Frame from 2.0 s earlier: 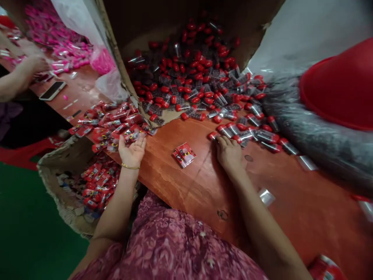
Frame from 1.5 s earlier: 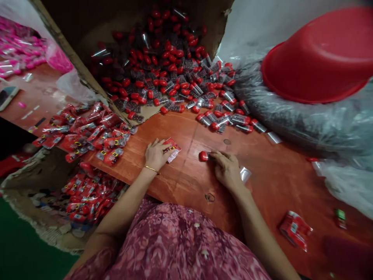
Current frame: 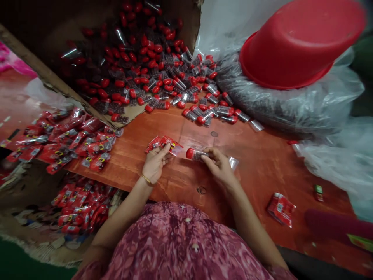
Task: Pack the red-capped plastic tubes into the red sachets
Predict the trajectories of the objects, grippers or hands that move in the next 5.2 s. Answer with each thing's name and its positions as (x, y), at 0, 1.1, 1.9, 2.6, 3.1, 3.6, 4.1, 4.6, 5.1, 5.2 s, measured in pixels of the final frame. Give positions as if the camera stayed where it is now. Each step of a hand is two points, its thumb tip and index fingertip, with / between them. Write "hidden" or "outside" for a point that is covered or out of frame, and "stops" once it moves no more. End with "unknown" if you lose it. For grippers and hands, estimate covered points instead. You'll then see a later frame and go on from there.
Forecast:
red-capped clear tube: (195, 155) (177, 151) (187, 154) (58, 203) hidden hidden hidden hidden hidden hidden
red printed sachet: (171, 145) (168, 143) (177, 145) (69, 194) hidden hidden hidden hidden hidden hidden
bunch of red-capped tubes: hidden hidden hidden hidden (97, 87) (118, 86) (173, 110) (194, 125) stops
left hand: (173, 143)/(170, 148) (179, 147)/(178, 148) (193, 152)/(192, 152) (90, 194)/(91, 199) unknown
right hand: (202, 156)/(201, 156) (183, 151)/(186, 153) (194, 162)/(193, 158) (176, 126)/(180, 125) (94, 105)/(86, 86) (110, 102)/(106, 93) (165, 114)/(160, 104) (177, 135)/(174, 130) (178, 144)/(172, 138) (179, 147)/(176, 142)

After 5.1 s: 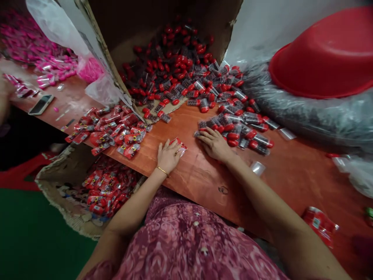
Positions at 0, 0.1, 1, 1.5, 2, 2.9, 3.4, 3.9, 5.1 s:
red-capped clear tube: hidden hidden (230, 159) (231, 161) (217, 162) (199, 145) (191, 142) (192, 142) (134, 148)
red printed sachet: (180, 147) (180, 148) (193, 142) (192, 143) (198, 145) (193, 140) (184, 135) (187, 138) (134, 148)
red-capped clear tube: hidden hidden (223, 144) (223, 144) (223, 144) (223, 144) (223, 144) (223, 144) (220, 153)
left hand: (181, 151)/(182, 145) (180, 150)/(182, 145) (191, 141)/(190, 145) (192, 137)/(190, 141) (201, 139)/(197, 145) (203, 143)/(199, 147) (193, 136)/(190, 138) (195, 138)/(195, 146) (180, 148)/(179, 145)
right hand: (203, 142)/(196, 137) (204, 145)/(200, 140) (197, 144)/(198, 154) (226, 166)/(231, 154) (221, 164)/(214, 162) (203, 149)/(200, 151) (197, 143)/(195, 146) (198, 143)/(197, 147) (218, 156)/(220, 149)

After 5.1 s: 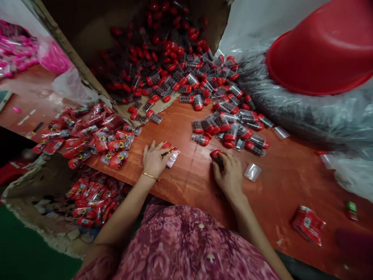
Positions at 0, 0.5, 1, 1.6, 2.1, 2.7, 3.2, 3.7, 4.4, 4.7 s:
red-capped clear tube: (217, 158) (221, 158) (221, 158) (218, 165) (212, 167) (209, 158) (198, 154) (189, 148) hidden hidden
red printed sachet: (171, 153) (177, 147) (192, 152) (197, 146) (198, 150) (196, 148) (187, 144) (180, 142) hidden hidden
red-capped clear tube: (200, 139) (200, 139) (200, 139) (200, 139) (200, 139) (200, 139) (200, 139) (200, 139) (200, 147) (209, 157)
left hand: (173, 154)/(172, 150) (177, 150)/(175, 143) (194, 150)/(188, 153) (198, 145)/(194, 149) (199, 146)/(194, 150) (207, 154)/(198, 150) (196, 147)/(190, 148) (191, 145)/(189, 149) (134, 134)/(142, 134) (174, 151)/(172, 148)
right hand: (215, 162)/(217, 154) (185, 145)/(183, 149) (204, 155)/(198, 157) (220, 167)/(220, 165) (214, 170)/(215, 167) (211, 161)/(211, 159) (198, 157)/(200, 156) (191, 155)/(192, 151) (202, 149)/(202, 142) (215, 158)/(212, 149)

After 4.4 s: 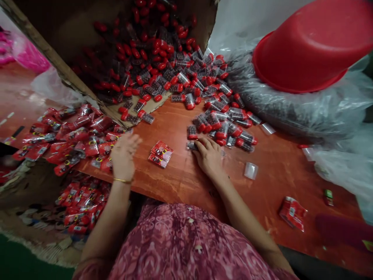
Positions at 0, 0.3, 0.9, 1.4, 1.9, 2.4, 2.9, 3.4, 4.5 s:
red-capped clear tube: (193, 145) (202, 155) (207, 153) (207, 153) (207, 153) (208, 159) (199, 171) (194, 159) hidden
red printed sachet: (161, 154) (165, 154) (168, 143) (187, 136) (180, 147) (184, 150) (187, 153) (185, 147) hidden
left hand: (124, 136)/(133, 135) (167, 152)/(165, 149) (168, 148)/(164, 139) (170, 148)/(166, 142) (177, 145)/(175, 145) (182, 142)/(179, 147) (186, 147)/(184, 150) (194, 155)/(189, 151) (128, 132)/(139, 128)
right hand: (195, 148)/(194, 141) (207, 156)/(205, 148) (176, 144)/(176, 151) (190, 139)/(190, 148) (189, 149)/(186, 153) (204, 164)/(213, 154) (205, 171)/(196, 170) (200, 160)/(194, 160) (203, 147)/(205, 146)

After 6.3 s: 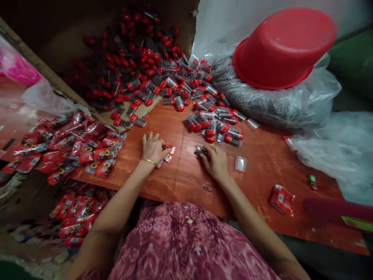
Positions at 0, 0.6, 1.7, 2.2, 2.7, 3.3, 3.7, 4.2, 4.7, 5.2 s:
red-capped clear tube: (202, 151) (207, 152) (215, 151) hidden hidden (221, 163) (217, 162) (212, 164) (214, 164) (207, 169)
red printed sachet: (169, 152) (183, 146) hidden hidden (207, 141) (206, 144) (199, 144) (197, 148) (189, 152) (194, 152)
left hand: (170, 150)/(166, 148) (186, 145)/(185, 151) unknown
right hand: (201, 153)/(202, 147) (185, 148)/(185, 159) (206, 148)/(207, 142) unknown

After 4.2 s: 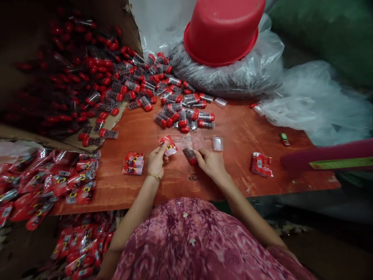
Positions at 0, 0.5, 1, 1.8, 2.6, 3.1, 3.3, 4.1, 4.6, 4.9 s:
red-capped clear tube: (190, 156) (192, 155) (181, 163) (177, 162) (179, 163) (177, 168) (177, 174) (185, 161) (179, 163) (176, 157)
red printed sachet: (168, 145) (161, 152) (165, 151) (165, 150) (165, 149) (179, 142) (179, 147) (168, 146) (165, 152) (165, 149)
left hand: (168, 141)/(167, 151) (163, 151)/(162, 156) (166, 146)/(164, 155) (166, 147)/(167, 156) (163, 145)/(162, 154) (175, 138)/(177, 141) (177, 141)/(178, 145) (168, 140)/(167, 147) (163, 146)/(165, 150) (170, 149)/(168, 149)
right hand: (196, 152)/(196, 155) (197, 155)/(190, 152) (178, 164)/(177, 163) (176, 165)/(175, 155) (177, 165)/(180, 161) (173, 169)/(175, 168) (173, 173)/(175, 173) (185, 162)/(185, 160) (180, 161)/(181, 159) (177, 159)/(179, 155)

